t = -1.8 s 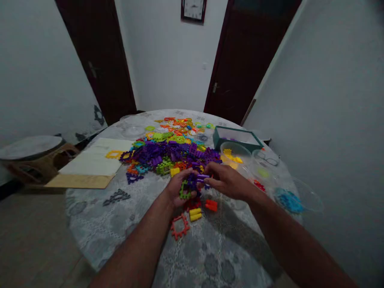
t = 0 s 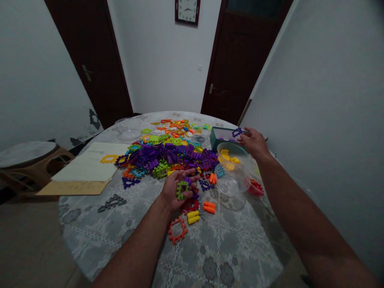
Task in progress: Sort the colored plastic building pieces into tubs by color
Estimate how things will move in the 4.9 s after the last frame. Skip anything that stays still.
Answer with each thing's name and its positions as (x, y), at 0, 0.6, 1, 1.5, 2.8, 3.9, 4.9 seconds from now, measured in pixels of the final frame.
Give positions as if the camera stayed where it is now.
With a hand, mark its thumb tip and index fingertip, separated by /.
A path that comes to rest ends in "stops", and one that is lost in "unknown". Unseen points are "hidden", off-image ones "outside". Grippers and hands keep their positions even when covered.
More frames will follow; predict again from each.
green square piece: (182, 190) (180, 194) (197, 182) (264, 151) hidden hidden hidden
purple double-tube piece: (188, 183) (188, 182) (187, 181) (187, 175) (199, 177) (194, 195) (194, 203)
yellow double-tube piece: (193, 217) (193, 217) (193, 217) (193, 217) (193, 217) (193, 217) (188, 210)
bunch of red frame pieces: (191, 206) (191, 206) (191, 206) (191, 206) (191, 206) (191, 206) (186, 199)
orange-red square frame: (177, 230) (177, 230) (177, 230) (177, 230) (177, 230) (177, 230) (175, 215)
left hand: (185, 173)/(194, 171) (185, 170)/(195, 170) (187, 180)/(195, 167) (191, 182)/(191, 165) (203, 183)/(200, 169) (179, 171)/(178, 164) (176, 223)/(184, 198)
right hand: (240, 136)/(241, 129) (184, 200)/(176, 183) (200, 192)/(193, 171) (263, 155)/(264, 146) (204, 178)/(201, 177) (196, 232)/(200, 192) (190, 217)/(190, 199)

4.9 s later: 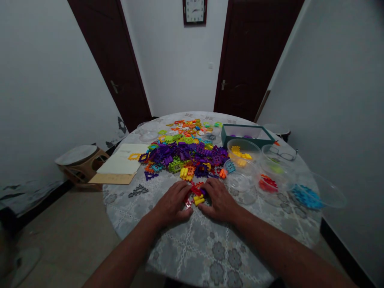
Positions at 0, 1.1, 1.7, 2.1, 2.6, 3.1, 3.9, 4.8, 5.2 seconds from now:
purple double-tube piece: (204, 193) (207, 202) hidden hidden hidden hidden hidden hidden hidden
yellow double-tube piece: (199, 199) (197, 203) (196, 200) (196, 201) (194, 226) stops
bunch of red frame pieces: (196, 189) (197, 194) (197, 193) (197, 193) (198, 193) (201, 187) (203, 184) (197, 166) (196, 168)
left hand: (189, 209)/(195, 188) (188, 204)/(198, 189) (188, 205)/(200, 188) (189, 205)/(201, 188) (191, 200)/(199, 183) (194, 194)/(194, 182) (192, 191)/(194, 184) (194, 164)/(191, 161) (195, 168)/(191, 162)
right hand: (201, 205)/(200, 190) (199, 209)/(198, 191) (201, 206)/(197, 194) (199, 207)/(195, 196) (200, 201)/(197, 197) (207, 189)/(206, 189) (209, 185)/(206, 184) (202, 165)/(203, 158) (205, 162)/(205, 155)

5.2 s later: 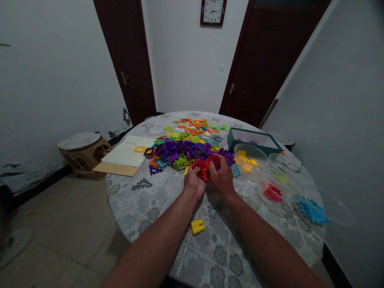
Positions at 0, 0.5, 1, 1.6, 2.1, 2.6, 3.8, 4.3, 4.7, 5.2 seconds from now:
purple double-tube piece: hidden hidden hidden (193, 170) (194, 171) (190, 170) (200, 178) (201, 178) (215, 201) (232, 211)
yellow double-tube piece: (197, 226) (197, 226) (197, 226) (197, 226) (197, 226) (197, 226) (254, 149) hidden hidden hidden
orange double-tube piece: hidden hidden hidden (196, 176) (195, 176) (194, 176) (226, 202) (225, 197) (242, 186) (275, 178)
bunch of red frame pieces: (204, 168) (205, 167) (199, 169) (193, 163) (193, 163) (190, 162) (202, 169) (201, 170) (204, 173) (205, 172)
small gray piece: hidden hidden hidden (216, 212) (222, 188) (224, 125) hidden hidden hidden hidden
left hand: (202, 168)/(198, 162) (194, 162)/(200, 161) (196, 163)/(200, 162) (187, 158)/(193, 155) (187, 157)/(192, 156) (185, 157)/(189, 155) (196, 162)/(203, 161) (197, 161)/(203, 161) (201, 165)/(207, 163) (200, 164)/(207, 163)
right hand: (213, 163)/(213, 156) (211, 162)/(211, 157) (206, 158)/(202, 154) (218, 221)/(208, 206) (225, 191)/(221, 192) (230, 127)/(227, 123) (254, 147)/(254, 138) (232, 204)/(225, 196) (242, 197)/(236, 187) (239, 210)/(235, 199)

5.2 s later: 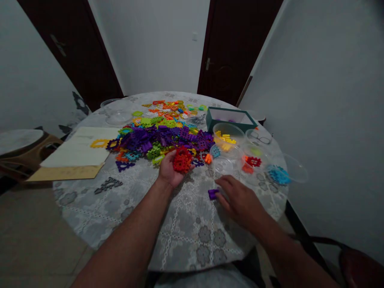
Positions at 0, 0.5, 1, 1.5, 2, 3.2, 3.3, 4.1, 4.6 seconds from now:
purple double-tube piece: (213, 194) (218, 180) hidden hidden hidden hidden hidden hidden hidden
bunch of red frame pieces: (182, 160) (184, 162) (190, 164) (193, 169) (192, 169) (190, 166) (191, 166) (191, 163) (192, 159)
left hand: (177, 152)/(184, 149) (180, 155)/(188, 151) (189, 163)/(193, 152) (193, 169)/(198, 153) (192, 171)/(198, 151) (190, 171)/(194, 146) (190, 171)/(195, 146) (187, 161)/(193, 149) (196, 161)/(195, 150)
right hand: (219, 192)/(215, 182) (220, 185)/(215, 180) (215, 132)/(213, 130) (199, 157)/(195, 153) (220, 146)/(216, 145) (201, 160)/(196, 156) (201, 159)/(196, 156) (198, 165)/(195, 157) (197, 164)/(195, 161)

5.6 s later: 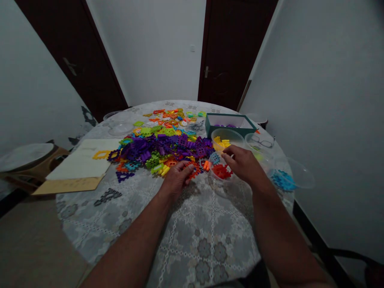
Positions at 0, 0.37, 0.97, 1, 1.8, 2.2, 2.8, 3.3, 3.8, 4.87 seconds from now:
bunch of red frame pieces: (191, 171) (195, 172) (224, 173) stops
gray triangular pieces: (108, 196) (108, 196) (108, 196) (108, 196) (123, 193) (153, 181) hidden hidden hidden hidden
left hand: (195, 165)/(192, 168) (200, 171)/(200, 171) (156, 155)/(156, 152) (153, 156)/(153, 152) (122, 199)/(120, 189) (154, 178)/(152, 165) (174, 168)/(169, 139) (175, 168)/(175, 150) (175, 165)/(177, 151) (175, 166)/(177, 163)
right hand: (223, 155)/(223, 157) (199, 171)/(195, 169) (227, 161)/(226, 164) (227, 161)/(226, 165) (177, 205)/(173, 208) (174, 204)/(172, 206) (174, 204)/(172, 204) (174, 203)/(172, 205) (174, 202)/(171, 204) (184, 179)/(179, 170)

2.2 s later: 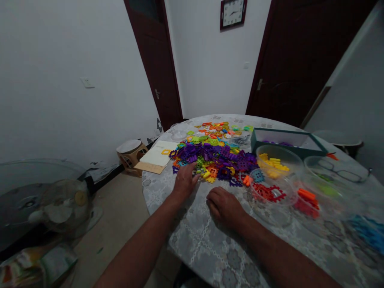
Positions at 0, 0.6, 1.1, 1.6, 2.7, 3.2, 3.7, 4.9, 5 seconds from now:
lime green flat piece: hidden hidden hidden hidden (220, 171) (230, 163) hidden hidden hidden
lime green frame piece: hidden hidden hidden hidden hidden (218, 164) (222, 171) (329, 160) (349, 162)
green toothed piece: hidden hidden hidden hidden hidden (215, 173) (217, 178) stops
left hand: (198, 176)/(198, 164) (214, 172)/(213, 146) (215, 172)/(217, 157) (215, 170)/(218, 158) (216, 169)/(217, 168) (217, 169)/(217, 162) (221, 172)/(222, 165) stops
right hand: (210, 202)/(209, 203) (211, 202)/(209, 202) (210, 201)/(208, 202) (211, 200)/(208, 201) (222, 182)/(219, 173) (239, 169)/(234, 167) (336, 163)/(340, 159) (338, 165)/(339, 160) (358, 166)/(363, 160)

